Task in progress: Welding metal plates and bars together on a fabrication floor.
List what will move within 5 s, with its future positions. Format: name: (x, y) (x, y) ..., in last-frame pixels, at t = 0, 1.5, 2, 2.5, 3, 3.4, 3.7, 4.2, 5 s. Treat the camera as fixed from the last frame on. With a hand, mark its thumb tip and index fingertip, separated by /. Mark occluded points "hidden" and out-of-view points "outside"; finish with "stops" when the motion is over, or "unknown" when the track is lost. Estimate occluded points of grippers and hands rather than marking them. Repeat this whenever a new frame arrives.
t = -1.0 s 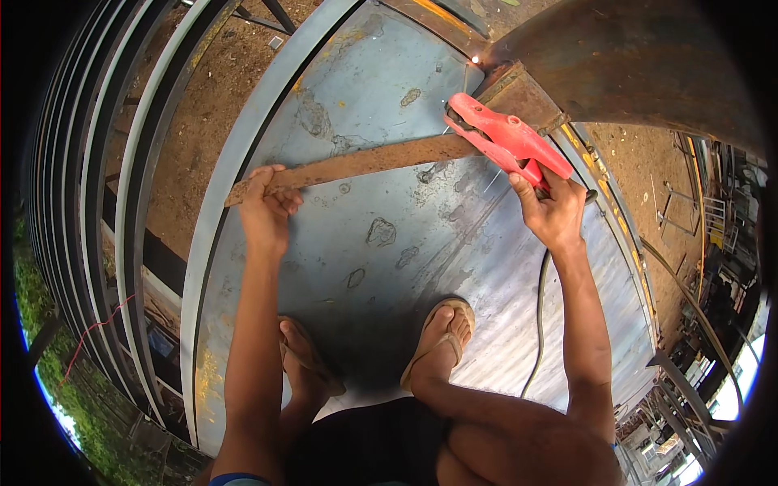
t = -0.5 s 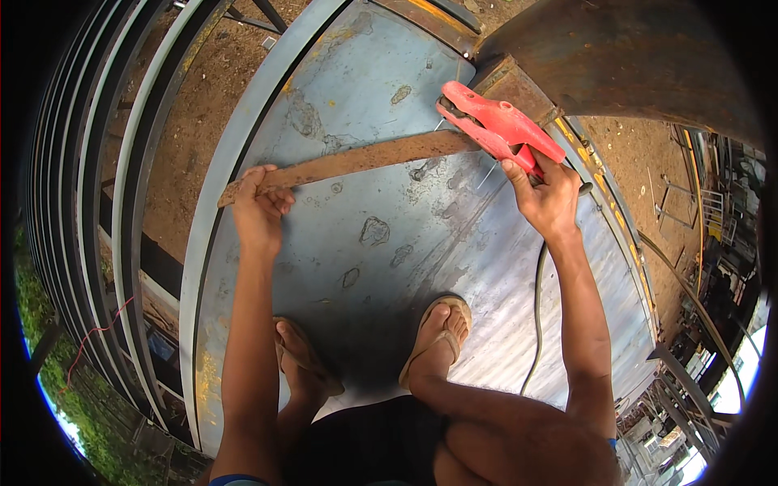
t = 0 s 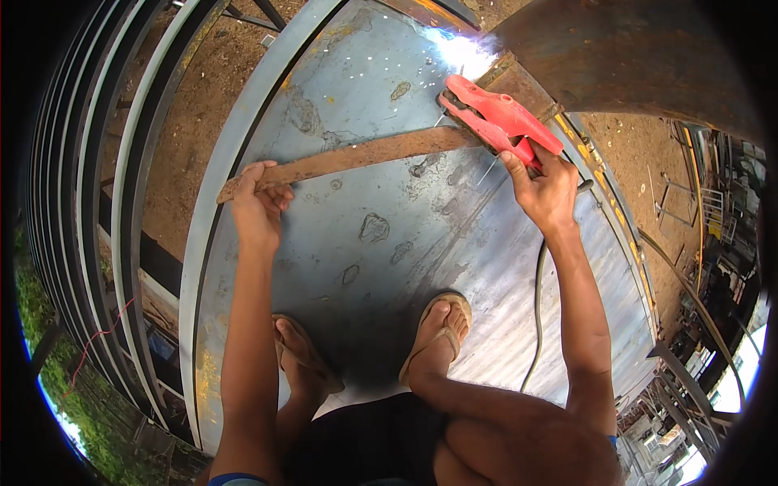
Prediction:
red welding electrode holder: (498, 119) (496, 122) (498, 115) (495, 123) (498, 112) (494, 117) (495, 108) stops
right hand: (506, 154)/(523, 140) (503, 158)/(523, 143) (505, 150)/(522, 135) (502, 160)/(519, 143) (504, 147)/(522, 134) (501, 153)/(518, 136) (498, 144)/(518, 130) (501, 138)/(519, 129) (501, 135)/(519, 127)

